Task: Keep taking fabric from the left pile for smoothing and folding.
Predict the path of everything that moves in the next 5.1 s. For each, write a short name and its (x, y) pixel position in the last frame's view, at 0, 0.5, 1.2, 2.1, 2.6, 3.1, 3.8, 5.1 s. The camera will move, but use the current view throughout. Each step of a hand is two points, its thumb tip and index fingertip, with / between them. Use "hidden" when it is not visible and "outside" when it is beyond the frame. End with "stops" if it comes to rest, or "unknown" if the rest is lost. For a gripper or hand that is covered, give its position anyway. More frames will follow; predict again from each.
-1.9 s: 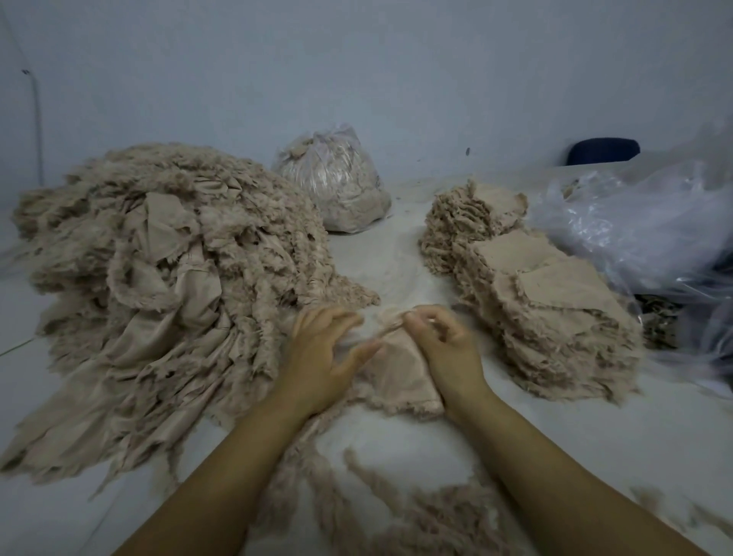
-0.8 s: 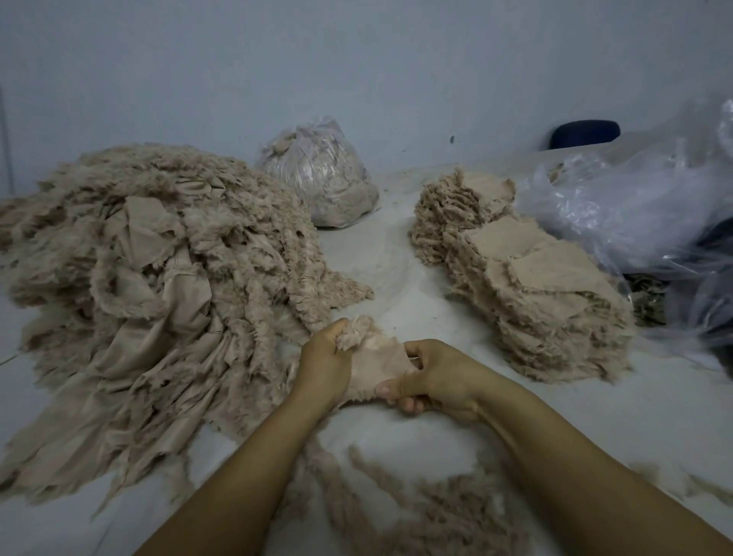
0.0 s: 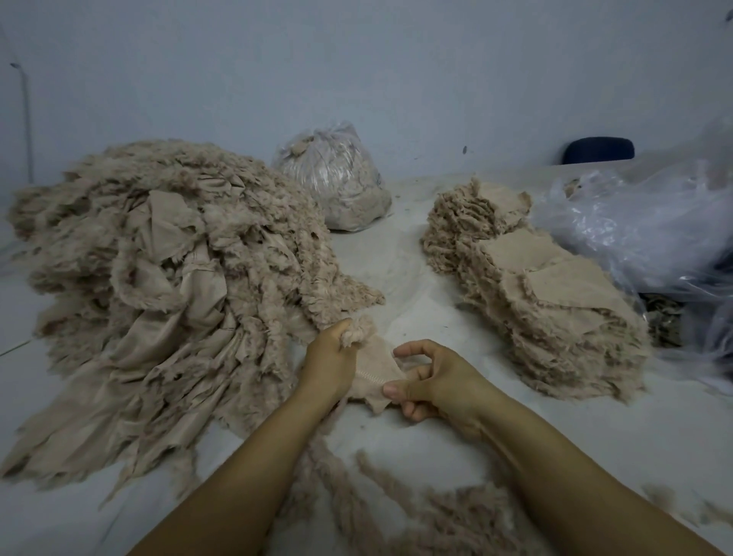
beige fabric piece: (371, 365) (365, 362) (309, 341) (334, 347) (366, 357) (417, 344) (430, 346) (430, 346)
beige fabric piece: hidden hidden hidden hidden hidden hidden (288, 398) (355, 374)
left hand: (355, 340)/(367, 343) (347, 326)/(362, 319) (289, 302)/(294, 303) (311, 302)/(328, 298) (354, 304)/(367, 308) (351, 326)/(352, 337) (284, 389)/(283, 363) (336, 373)/(324, 397)
right hand: (380, 396)/(389, 357) (382, 396)/(388, 364) (399, 365)/(406, 376) (370, 375)/(370, 382) (382, 337)/(372, 351) (431, 330)/(449, 324) (351, 418)/(355, 389) (374, 352)/(383, 355)

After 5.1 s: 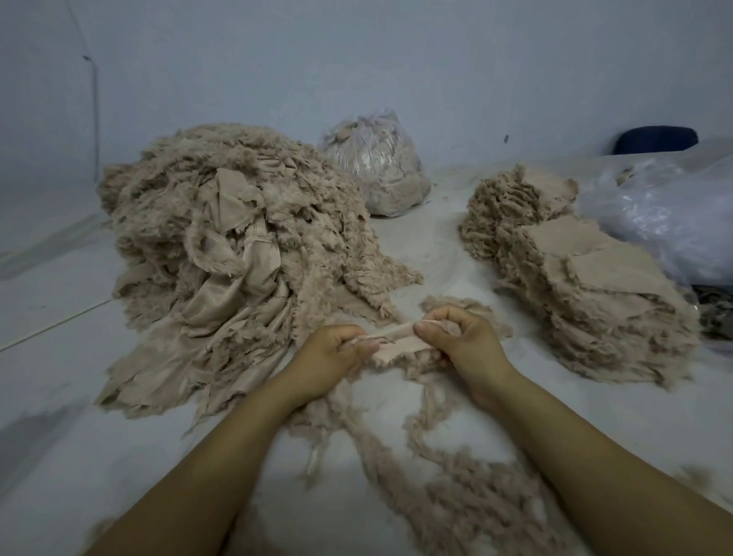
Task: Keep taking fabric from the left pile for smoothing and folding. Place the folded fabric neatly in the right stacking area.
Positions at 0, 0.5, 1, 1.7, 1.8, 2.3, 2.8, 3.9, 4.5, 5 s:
beige fabric piece: (396, 343) (413, 314) (406, 326) (374, 337) (370, 333) (394, 334) (422, 329) (431, 320) (435, 339) (422, 337)
left hand: (379, 342)/(368, 361) (356, 285)/(369, 302) (398, 329)/(393, 305) (375, 314)/(387, 311) (374, 311)/(390, 310) (387, 314)/(399, 314) (410, 299)/(413, 298) (416, 302)/(414, 300) (400, 319)/(398, 323) (382, 288)/(393, 298)
right hand: (415, 325)/(424, 327) (435, 306)/(446, 305) (425, 313)/(418, 312) (449, 339)/(437, 335) (437, 353)/(416, 329) (449, 347)/(436, 306) (435, 294)/(442, 312) (452, 296)/(457, 315) (462, 315)/(467, 330) (435, 321)/(429, 322)

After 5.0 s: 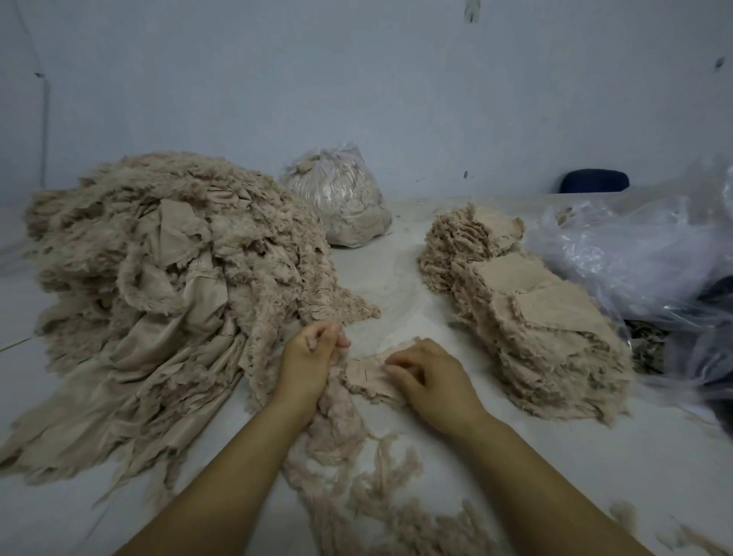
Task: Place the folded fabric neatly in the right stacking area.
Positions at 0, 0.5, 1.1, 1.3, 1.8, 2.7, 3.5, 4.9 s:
beige fabric piece: (336, 413) (376, 387) (368, 369) (367, 384) (375, 393) (378, 393) (357, 368) (381, 366)
left hand: (334, 324)/(345, 335) (381, 351)/(385, 347) (362, 352)/(372, 346) (366, 353)/(378, 352) (376, 354)/(387, 364) (390, 351)/(398, 360) (363, 323)/(375, 331) (370, 320)/(400, 341)
right hand: (386, 359)/(382, 360) (375, 358)/(390, 367) (375, 354)/(372, 347) (368, 370)/(379, 339) (384, 349)/(384, 356) (415, 334)/(420, 356) (370, 353)/(380, 356) (396, 324)/(401, 345)

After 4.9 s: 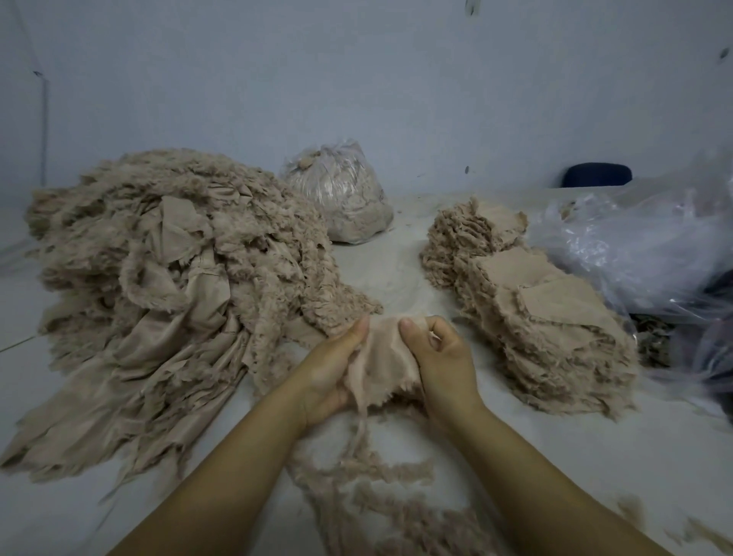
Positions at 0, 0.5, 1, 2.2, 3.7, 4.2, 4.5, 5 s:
beige fabric piece: (385, 362) (393, 351) (404, 349) (427, 345) stops
beige fabric piece: hidden hidden hidden (341, 408) (387, 386) (369, 380) (377, 418) (374, 421)
left hand: (374, 316)/(404, 337) (364, 332)/(371, 349) (368, 346)/(358, 342) (342, 352)/(358, 363) (378, 355)/(384, 352) (330, 335)/(339, 362) (356, 340)/(381, 365) (357, 344)/(354, 367)
right hand: (400, 320)/(405, 341) (420, 322)/(434, 344) (378, 374)/(369, 366) (328, 402)/(353, 385) (398, 348)/(399, 366) (403, 346)/(403, 363) (370, 359)/(376, 365) (365, 365)/(362, 378)

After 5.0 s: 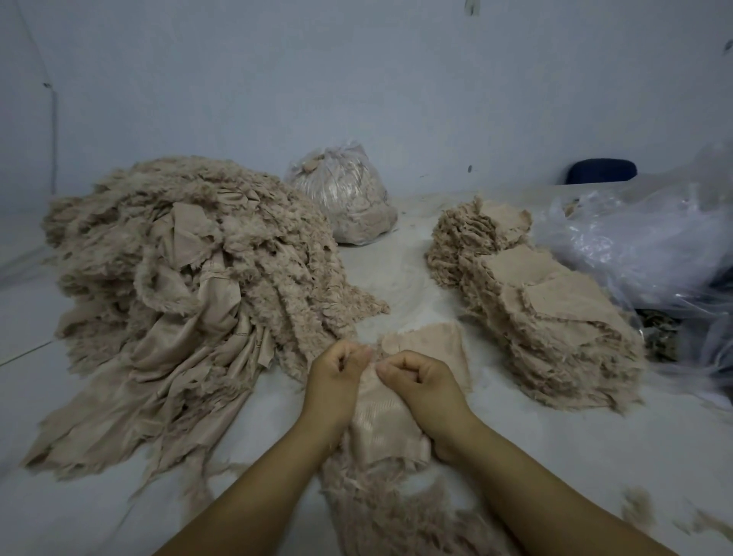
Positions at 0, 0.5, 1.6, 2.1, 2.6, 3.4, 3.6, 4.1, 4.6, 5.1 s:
beige fabric piece: (384, 418) (397, 388) (393, 366) (417, 326) (416, 355) (530, 215) (523, 250) stops
beige fabric piece: hidden hidden hidden hidden hidden hidden hidden hidden (333, 348) (409, 396)
left hand: (366, 343)/(364, 366) (373, 341)/(387, 364) (391, 362)/(400, 359) (388, 309)/(385, 310) (405, 341)/(380, 322) (518, 215)/(514, 218) (498, 257)/(488, 252) (405, 314)/(405, 313) (365, 385)/(378, 385) (343, 355)/(355, 356)
right hand: (374, 363)/(372, 377) (396, 343)/(394, 360) (399, 353)/(408, 338) (455, 302)/(440, 291) (425, 345)/(427, 326) (552, 210)/(540, 201) (520, 266)/(520, 268) (466, 285)/(458, 284) (371, 345)/(375, 337) (419, 377)/(428, 389)

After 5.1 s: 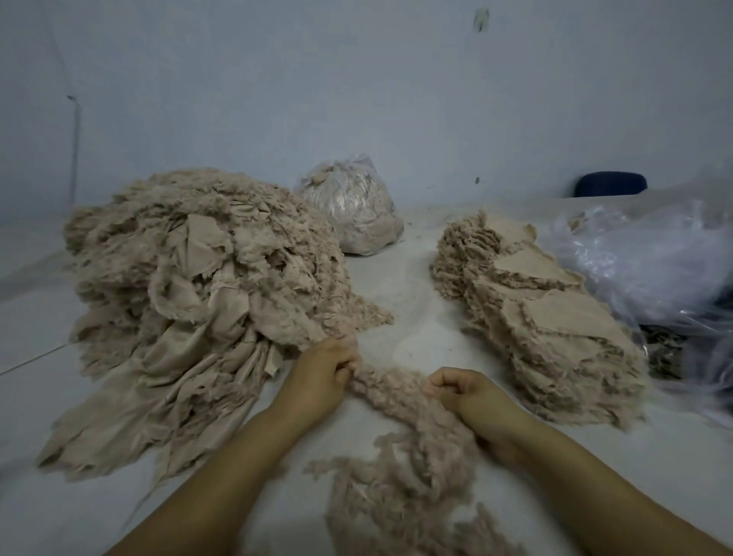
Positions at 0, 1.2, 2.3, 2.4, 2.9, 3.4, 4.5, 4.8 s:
beige fabric piece: (412, 407) (397, 397) (425, 393) (429, 386) (422, 393) (397, 399) (411, 349) (408, 360)
left hand: (348, 364)/(360, 366) (373, 337)/(379, 348) (429, 381)/(413, 355) (414, 362)/(399, 345) (395, 352)/(376, 333) (382, 339)/(392, 359) (353, 339)/(382, 342) (339, 364)/(293, 338)
right hand: (423, 388)/(431, 401) (393, 374)/(388, 389) (425, 347)/(427, 360) (441, 343)/(443, 355) (421, 344)/(420, 354) (397, 364)/(407, 385) (463, 361)/(438, 361) (437, 370)/(413, 359)

